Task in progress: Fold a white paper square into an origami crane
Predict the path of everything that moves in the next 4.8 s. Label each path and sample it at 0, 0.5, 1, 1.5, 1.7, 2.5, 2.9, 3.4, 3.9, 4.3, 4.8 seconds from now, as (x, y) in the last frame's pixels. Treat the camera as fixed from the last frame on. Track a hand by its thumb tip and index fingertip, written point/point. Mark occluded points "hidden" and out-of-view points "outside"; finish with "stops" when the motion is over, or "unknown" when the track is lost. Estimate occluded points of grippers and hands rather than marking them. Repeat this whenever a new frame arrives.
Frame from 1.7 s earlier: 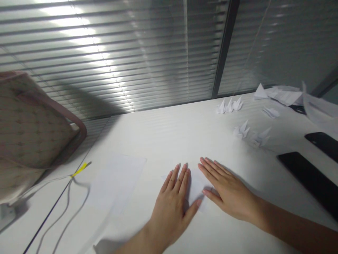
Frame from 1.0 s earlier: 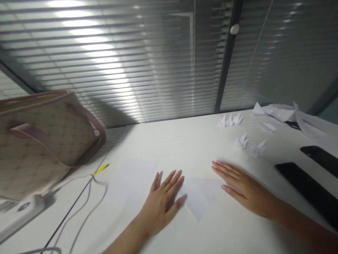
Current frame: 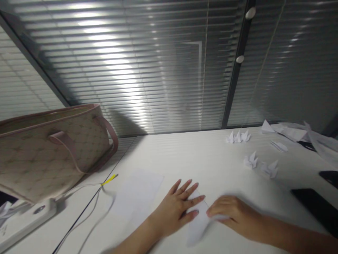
white origami paper square with creases: (200, 220) (205, 217) (206, 223) (208, 222) (208, 222) (205, 210) (204, 206) (204, 209) (205, 216) (216, 221) (219, 219)
left hand: (195, 214)/(206, 199) (193, 212)/(201, 187) (196, 229)/(213, 199) (196, 226)/(207, 196) (197, 222)/(210, 206) (197, 205)/(201, 181) (204, 191)/(201, 198) (202, 190)/(200, 194) (201, 190)/(200, 205) (208, 194)/(206, 207) (207, 193)/(205, 201)
right hand: (214, 216)/(211, 222) (213, 211)/(208, 203) (215, 211)/(211, 201) (215, 211)/(211, 198) (215, 210)/(209, 192) (207, 198)/(207, 183) (208, 191)/(209, 190) (210, 197)/(212, 190) (212, 204)/(212, 202) (213, 199)/(215, 204) (214, 199)/(211, 199)

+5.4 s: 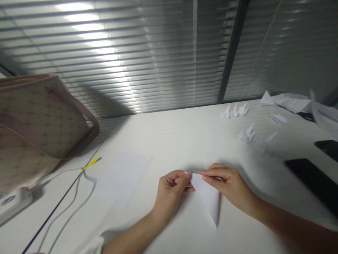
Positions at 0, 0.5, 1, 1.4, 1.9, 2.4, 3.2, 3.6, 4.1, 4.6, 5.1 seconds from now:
white origami paper square with creases: (208, 193) (207, 193) (197, 183) (194, 187) (196, 183) (202, 189) (215, 207) (207, 195) (206, 194) (202, 190) (193, 183)
left hand: (194, 173)/(193, 180) (192, 172)/(191, 180) (182, 168)/(182, 173) (181, 171)/(181, 176) (179, 169)/(180, 174) (184, 170)/(185, 176) (204, 192)/(204, 203) (200, 185)/(201, 200) (197, 183)/(197, 202) (194, 181)/(193, 200) (186, 176)/(186, 190)
right hand: (203, 179)/(197, 176) (203, 178)/(197, 175) (204, 176)/(208, 172) (204, 178)/(208, 178) (205, 174)/(206, 170) (203, 175)/(201, 176) (204, 188)/(202, 191) (204, 175)/(207, 180) (203, 182)/(209, 185) (204, 188)/(211, 193) (203, 193)/(207, 196)

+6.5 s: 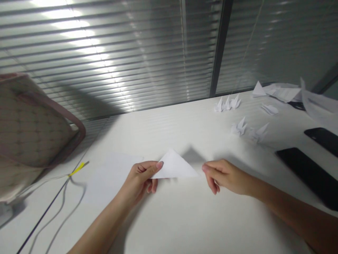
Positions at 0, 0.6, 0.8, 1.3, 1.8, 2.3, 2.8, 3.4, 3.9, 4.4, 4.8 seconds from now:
white origami paper square with creases: (173, 167) (186, 207) (186, 205) (191, 193) (193, 196) (203, 197) (203, 200) (196, 189) (192, 189) (192, 191) (198, 198)
left hand: (165, 164)/(165, 176) (186, 193)/(188, 198) (191, 188)/(192, 198) (193, 181)/(194, 195) (189, 180)/(189, 185) (192, 184)/(194, 193) (193, 183)/(196, 190) (180, 173)/(182, 178) (181, 174)/(184, 174) (180, 173)/(181, 174) (189, 179)/(188, 183)
right hand: (202, 169)/(211, 186) (201, 198)/(198, 200) (198, 199)/(201, 202) (187, 207)/(184, 174) (195, 179)/(190, 181) (195, 181)/(191, 184) (195, 185)/(192, 188) (199, 186)/(189, 185) (196, 193)/(187, 191) (193, 198)/(185, 192) (192, 191)/(187, 181)

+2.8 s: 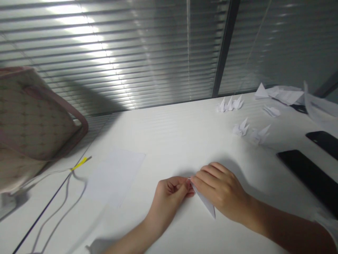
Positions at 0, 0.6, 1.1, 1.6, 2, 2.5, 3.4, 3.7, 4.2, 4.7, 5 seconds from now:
white origami paper square with creases: (204, 198) (197, 186) (194, 186) (193, 188) (200, 195) (198, 173) (196, 186) (196, 186) (196, 186) (198, 191) (195, 186)
left hand: (195, 180)/(197, 188) (183, 170)/(183, 176) (183, 171)/(186, 172) (182, 170)/(183, 172) (191, 177)/(190, 180) (201, 183)/(201, 190) (193, 181)/(192, 194) (192, 181)/(193, 194) (194, 184)/(193, 190) (195, 185)/(195, 200) (193, 184)/(189, 203)
right hand: (196, 182)/(194, 186) (201, 183)/(191, 182) (197, 190)/(189, 188) (195, 195)/(186, 189) (193, 188)/(188, 178) (196, 168)/(200, 173) (199, 181)/(194, 181) (199, 180)/(193, 180) (198, 181)/(193, 182) (197, 184)/(192, 189) (199, 178)/(198, 176)

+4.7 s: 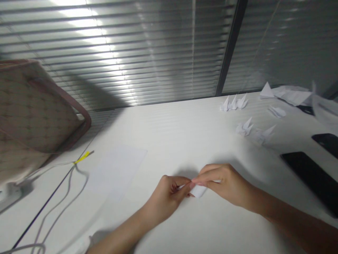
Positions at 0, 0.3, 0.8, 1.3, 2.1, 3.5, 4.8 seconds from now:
white origami paper square with creases: (198, 189) (196, 184) (196, 182) (194, 180) (194, 174) (193, 166) (193, 168)
left hand: (195, 182)/(195, 198) (194, 181)/(189, 200) (191, 179)/(187, 198) (191, 177)/(190, 195) (192, 171)/(193, 184) (186, 166)/(191, 185) (187, 172)/(187, 158)
right hand: (198, 182)/(193, 186) (200, 176)/(198, 174) (202, 170)/(199, 168) (197, 175)/(198, 176) (192, 175)/(193, 174) (193, 174)/(202, 192) (200, 174)/(196, 163)

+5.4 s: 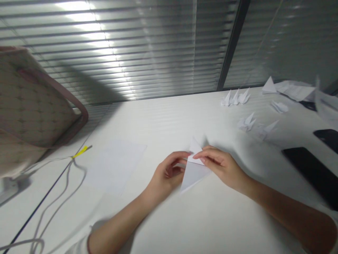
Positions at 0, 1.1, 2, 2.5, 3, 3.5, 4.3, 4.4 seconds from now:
white origami paper square with creases: (194, 168) (192, 168) (204, 188) (201, 192) (192, 173) (196, 167) (193, 164) (193, 164)
left hand: (193, 172)/(192, 156) (188, 166)/(178, 157) (197, 184)/(191, 164) (193, 177)/(187, 171) (180, 163)/(172, 169) (175, 168)/(180, 158) (185, 187)/(187, 159) (185, 186)/(186, 157)
right hand: (201, 159)/(195, 160) (194, 172)/(195, 153) (191, 182)/(182, 179) (196, 170)/(187, 170) (206, 153)/(206, 156) (207, 152)/(204, 147) (205, 166)/(198, 143) (208, 168)/(199, 143)

